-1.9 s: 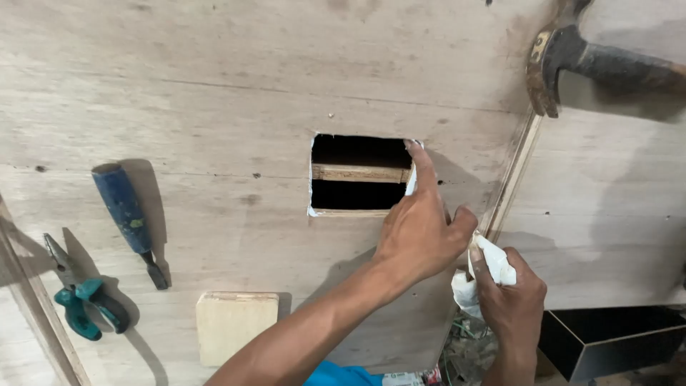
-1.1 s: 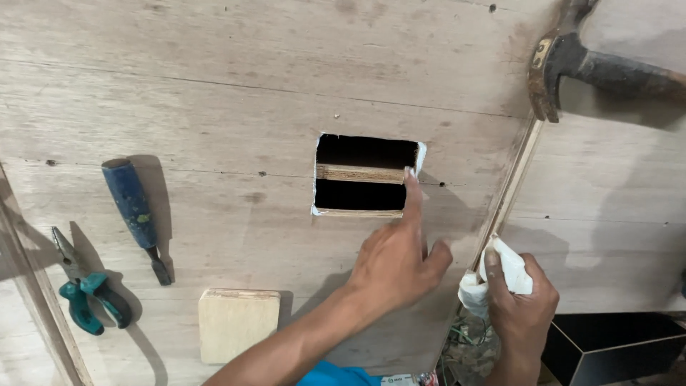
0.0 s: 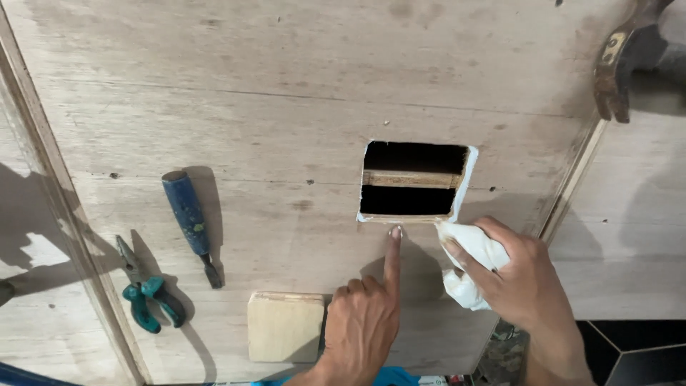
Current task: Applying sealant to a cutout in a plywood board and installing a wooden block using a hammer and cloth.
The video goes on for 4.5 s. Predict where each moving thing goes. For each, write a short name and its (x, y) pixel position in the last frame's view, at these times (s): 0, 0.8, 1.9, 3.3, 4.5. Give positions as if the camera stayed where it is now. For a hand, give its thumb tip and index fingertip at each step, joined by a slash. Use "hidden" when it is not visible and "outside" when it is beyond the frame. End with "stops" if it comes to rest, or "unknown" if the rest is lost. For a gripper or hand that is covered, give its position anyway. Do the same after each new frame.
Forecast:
white sealant squeeze bag: (475, 257) (404, 209) (401, 209) (400, 214) (481, 228)
left hand: (369, 292)/(394, 234) (368, 304)/(388, 252) (374, 304)/(391, 253) (372, 305)/(391, 255) (378, 304)/(390, 252)
right hand: (448, 244)/(463, 249) (413, 213)/(410, 198) (417, 215)/(404, 183) (411, 220)/(404, 194) (470, 214)/(491, 210)

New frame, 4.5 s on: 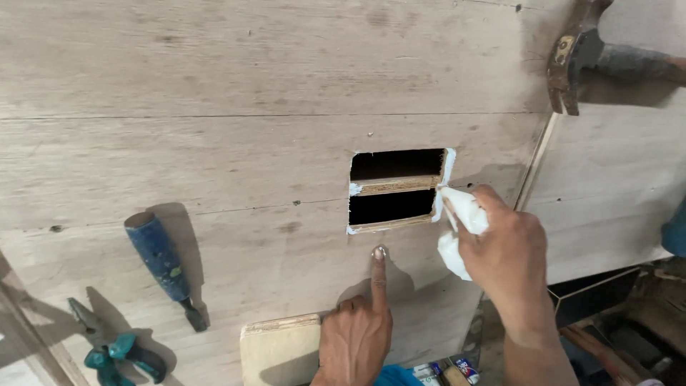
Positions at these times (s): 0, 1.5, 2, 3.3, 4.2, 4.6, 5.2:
white sealant squeeze bag: (462, 223) (450, 219) (454, 221) (406, 220) (446, 223) (463, 228) (531, 268)
left hand: (371, 310)/(377, 257) (366, 312)/(381, 256) (365, 310)/(380, 256) (370, 310)/(382, 257) (362, 309)/(378, 253) (364, 309)/(379, 253) (395, 251)/(427, 206)
right hand: (451, 212)/(468, 205) (441, 203)/(463, 193) (447, 209)/(468, 202) (414, 228)/(410, 201) (445, 230)/(459, 196) (445, 203)/(460, 222) (526, 244)/(527, 255)

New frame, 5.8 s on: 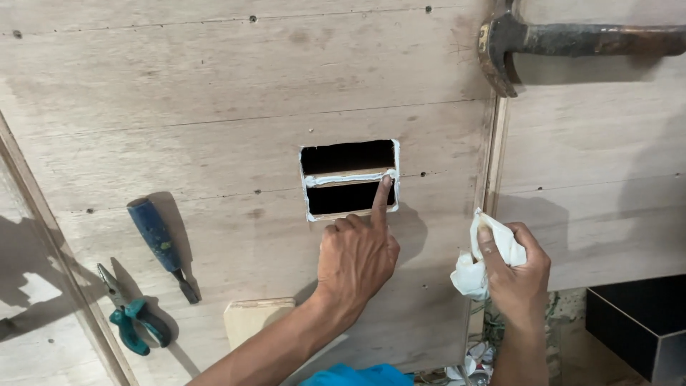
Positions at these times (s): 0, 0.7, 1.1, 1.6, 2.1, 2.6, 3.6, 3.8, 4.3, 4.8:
white sealant squeeze bag: (492, 251) (488, 248) (483, 247) (482, 244) (413, 216) (429, 220) (395, 203) (399, 204) (435, 232) (355, 222)
left hand: (380, 233)/(384, 180) (361, 224)/(357, 181) (370, 226)/(353, 182) (385, 226)/(377, 177) (350, 238)/(352, 182) (360, 240)/(369, 182) (327, 279)/(346, 224) (327, 279)/(346, 224) (342, 279)/(351, 233) (322, 285)/(316, 234)
right hand: (484, 228)/(487, 243) (480, 226)/(487, 246) (473, 226)/(481, 247) (472, 224)/(477, 242) (395, 200)/(412, 206) (411, 200)/(430, 213) (403, 209)/(399, 181) (401, 208)/(407, 183) (416, 213)/(439, 235) (322, 207)/(351, 197)

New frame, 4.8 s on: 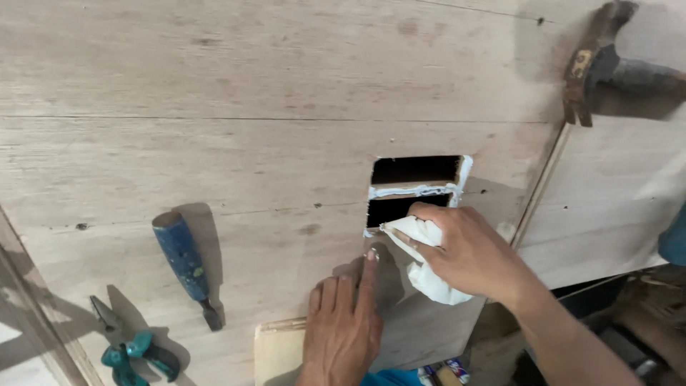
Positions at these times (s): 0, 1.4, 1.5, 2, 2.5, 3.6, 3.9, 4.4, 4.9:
white sealant squeeze bag: (424, 250) (459, 251) (463, 250) (480, 255) (493, 263) (510, 262) (510, 260) (508, 261) (503, 265)
left hand: (368, 308)/(371, 256) (367, 297)/(371, 254) (364, 292)/(370, 256) (368, 301)/(371, 255) (375, 308)/(376, 260) (455, 275)/(438, 220) (438, 268)/(441, 218) (393, 278)/(387, 228) (423, 280)/(415, 235)
right hand: (395, 234)/(409, 216) (462, 242)/(444, 218) (440, 233)/(448, 224) (486, 254)/(467, 227) (486, 273)/(502, 234) (501, 245)/(500, 258) (500, 242)/(497, 253) (498, 243)/(497, 257) (493, 251)/(490, 255)

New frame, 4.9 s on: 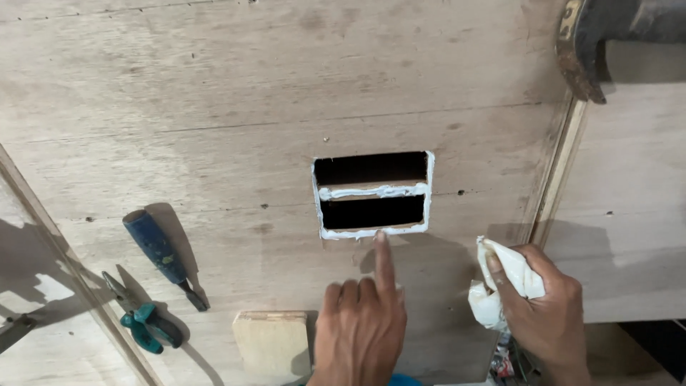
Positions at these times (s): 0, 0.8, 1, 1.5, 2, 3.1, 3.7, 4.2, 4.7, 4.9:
white sealant squeeze bag: (506, 279) (485, 273) (447, 277) (364, 260) (405, 255) (620, 282) outside (457, 223) (168, 94) (168, 94)
rounded plywood block: (272, 346) (272, 346) (272, 346) (272, 346) (272, 346) (272, 346) (272, 346) (281, 336) (315, 352) (357, 359)
left hand: (394, 286)/(380, 237) (361, 297)/(357, 251) (366, 305)/(361, 256) (342, 306)/(331, 258) (372, 317)/(338, 256) (388, 311)/(372, 254) (306, 371)/(241, 351) (310, 380)/(223, 365) outside/(242, 364) outside/(303, 329)
right hand: (491, 260)/(493, 266) (469, 258)/(480, 268) (425, 261)/(446, 275) (388, 258)/(372, 242) (426, 256)/(412, 221) (607, 252)/(635, 270) (642, 236)/outside (429, 158)/(574, 153) unknown

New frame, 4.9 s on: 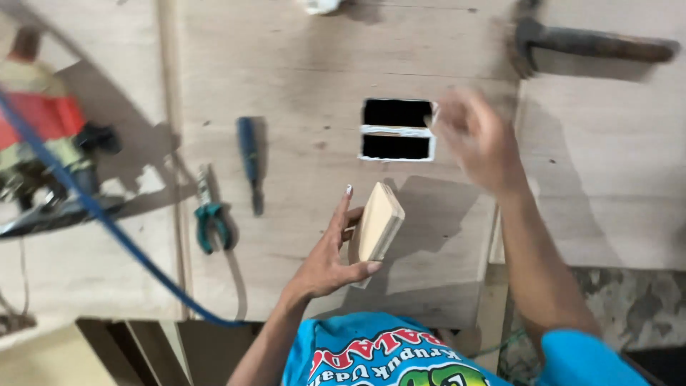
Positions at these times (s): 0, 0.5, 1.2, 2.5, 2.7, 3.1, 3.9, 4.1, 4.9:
rounded plywood block: (377, 227) (387, 277) (386, 318) (422, 271) (423, 260) (445, 247) (462, 219) (458, 227) (454, 234)
left hand: (376, 270)/(345, 190) (352, 263)/(384, 277) (354, 310)/(368, 314) (393, 277)/(417, 293) (395, 266)/(420, 285) (382, 253)/(388, 239) (458, 269)/(433, 228) (452, 264)/(443, 237) (448, 253)/(424, 230)
right hand: (433, 123)/(439, 113) (431, 277)/(424, 235) (410, 308)/(407, 284) (470, 261)/(455, 253) (470, 247)/(456, 241) (490, 244)/(480, 227) (513, 221)/(501, 193) (510, 223)/(497, 194) (494, 244)/(486, 217)

